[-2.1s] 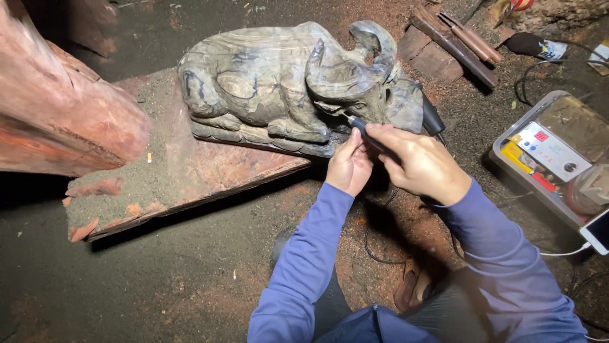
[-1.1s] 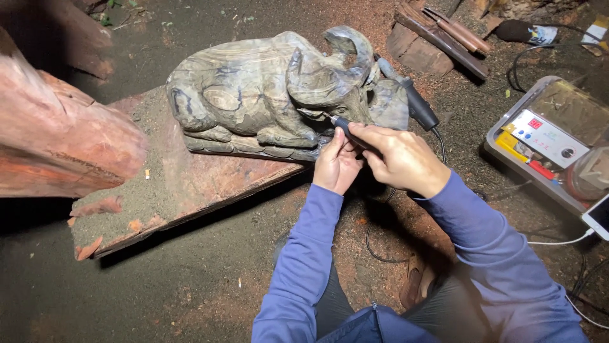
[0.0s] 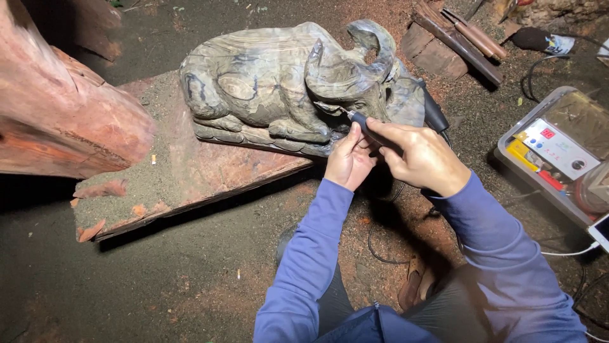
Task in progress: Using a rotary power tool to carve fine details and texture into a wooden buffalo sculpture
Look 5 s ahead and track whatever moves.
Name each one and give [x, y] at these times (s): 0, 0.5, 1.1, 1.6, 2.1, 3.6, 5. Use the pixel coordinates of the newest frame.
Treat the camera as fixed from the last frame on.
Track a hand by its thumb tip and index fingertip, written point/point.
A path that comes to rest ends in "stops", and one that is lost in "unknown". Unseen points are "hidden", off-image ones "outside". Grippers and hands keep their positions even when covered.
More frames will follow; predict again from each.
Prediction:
slim black rotary carving tool: [372, 131] [374, 130] [377, 131] [379, 131] [379, 132] [367, 146] [359, 147]
left hand: [353, 125]/[371, 126] [355, 124]/[373, 126] [359, 125]/[375, 127] [360, 124]/[376, 126] [361, 126]/[376, 126] [356, 134]/[357, 129] [348, 135]/[351, 131]
right hand: [387, 151]/[371, 126] [388, 150]/[373, 126] [391, 151]/[376, 126] [391, 151]/[376, 124] [390, 154]/[376, 125] [366, 160]/[365, 134] [358, 161]/[354, 137]

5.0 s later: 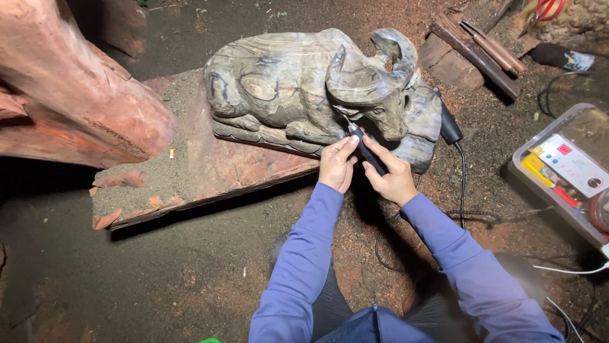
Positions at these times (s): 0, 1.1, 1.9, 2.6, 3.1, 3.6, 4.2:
slim black rotary carving tool: [367, 150] [354, 147] [357, 148] [360, 149] [358, 149] [363, 149] [367, 150]

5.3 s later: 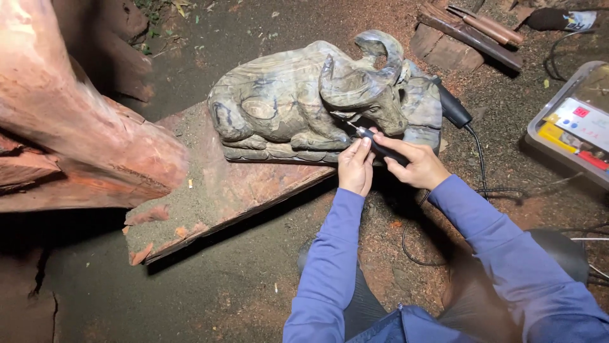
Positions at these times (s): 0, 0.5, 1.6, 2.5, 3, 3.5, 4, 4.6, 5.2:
slim black rotary carving tool: [379, 145] [382, 144] [378, 144] [378, 142] [375, 143] [372, 142] [365, 142] [361, 140] [360, 140]
left hand: [370, 137]/[371, 128] [371, 136]/[375, 128] [366, 137]/[370, 129] [367, 137]/[369, 128] [363, 139]/[366, 130] [361, 138]/[364, 130] [355, 136]/[359, 129] [351, 134]/[354, 128] [349, 134]/[355, 127]
right hand: [389, 159]/[377, 140] [393, 156]/[380, 138] [390, 157]/[376, 138] [389, 155]/[376, 136] [389, 156]/[374, 137] [387, 156]/[373, 138] [377, 155]/[365, 136] [369, 154]/[358, 135] [366, 154]/[356, 136]

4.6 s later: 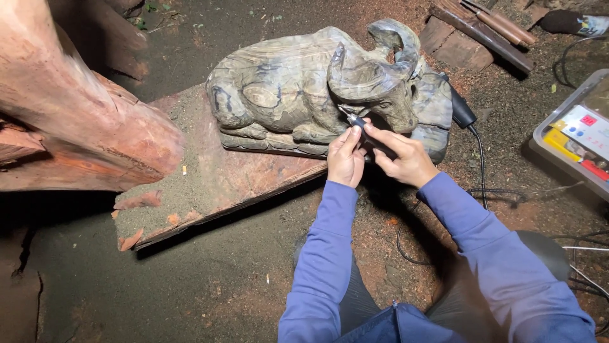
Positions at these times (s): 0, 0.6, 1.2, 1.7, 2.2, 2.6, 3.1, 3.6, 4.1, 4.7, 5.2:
slim black rotary carving tool: [368, 134] [367, 134] [366, 134] [363, 139] [355, 145] [353, 146] [351, 146] [350, 146] [361, 144] [364, 142] [344, 148]
left hand: [357, 127]/[361, 120] [355, 127]/[362, 120] [354, 127]/[360, 120] [353, 127]/[359, 120] [345, 129]/[354, 123] [343, 130]/[354, 126] [341, 129]/[352, 126] [341, 128]/[352, 126] [350, 130]/[358, 125] [353, 127]/[358, 120] [337, 131]/[346, 129]
right hand: [375, 149]/[366, 129] [372, 149]/[363, 130] [371, 149]/[362, 129] [367, 154]/[359, 132] [354, 163]/[352, 136] [351, 163]/[351, 135] [346, 165]/[347, 134] [344, 164]/[348, 134] [359, 162]/[360, 135] [364, 159]/[361, 132] [337, 165]/[345, 133]

